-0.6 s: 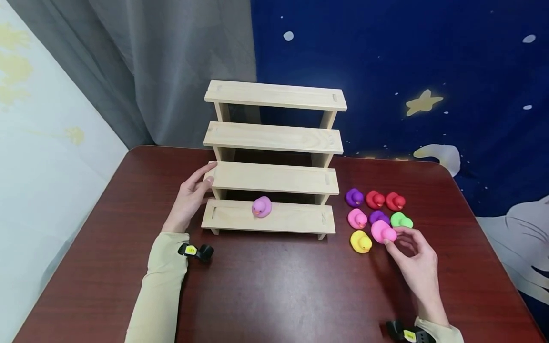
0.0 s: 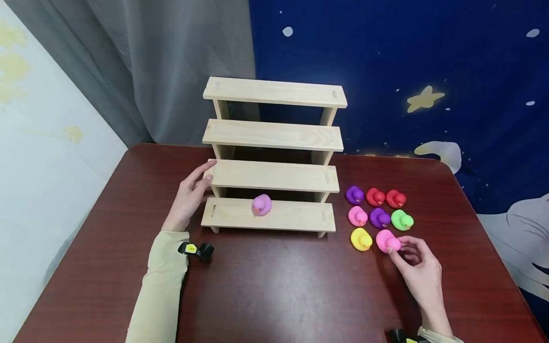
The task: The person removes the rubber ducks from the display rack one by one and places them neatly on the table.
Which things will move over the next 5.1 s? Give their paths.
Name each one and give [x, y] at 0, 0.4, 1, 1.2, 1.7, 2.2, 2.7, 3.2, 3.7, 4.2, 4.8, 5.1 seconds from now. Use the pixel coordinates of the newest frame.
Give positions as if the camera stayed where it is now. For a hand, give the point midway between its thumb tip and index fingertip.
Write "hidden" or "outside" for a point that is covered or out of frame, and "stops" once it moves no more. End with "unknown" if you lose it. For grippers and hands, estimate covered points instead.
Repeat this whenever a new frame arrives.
lilac rubber duck: [262, 205] [262, 205] [262, 205] [262, 205] [262, 205] [262, 205] [262, 205] [262, 205] [262, 205] [259, 209] [266, 212] [276, 213]
left hand: [206, 167] [206, 167] [204, 169] [201, 171] [190, 179] [189, 192] [202, 205] [207, 211] stops
right hand: [388, 245] [387, 247] [386, 242] [388, 236] [363, 219] [333, 209] [301, 209] [281, 210] [261, 205] [250, 209] [257, 214] [268, 214]

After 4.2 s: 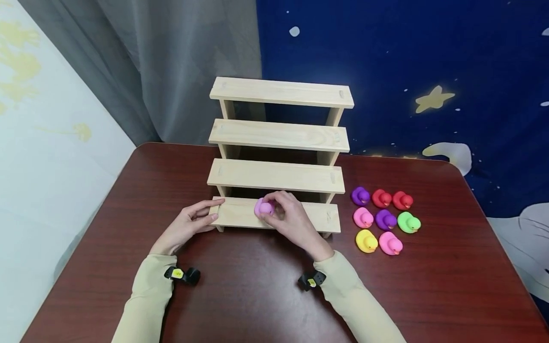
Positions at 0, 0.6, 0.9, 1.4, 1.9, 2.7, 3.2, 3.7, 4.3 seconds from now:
lilac rubber duck: [264, 209] [271, 212] [281, 213] [296, 213] [315, 214] [344, 216] [372, 218] [396, 222] [415, 238]
right hand: [254, 209] [262, 213] [273, 214] [288, 213] [309, 214] [340, 216] [370, 217] [394, 221] [414, 237]

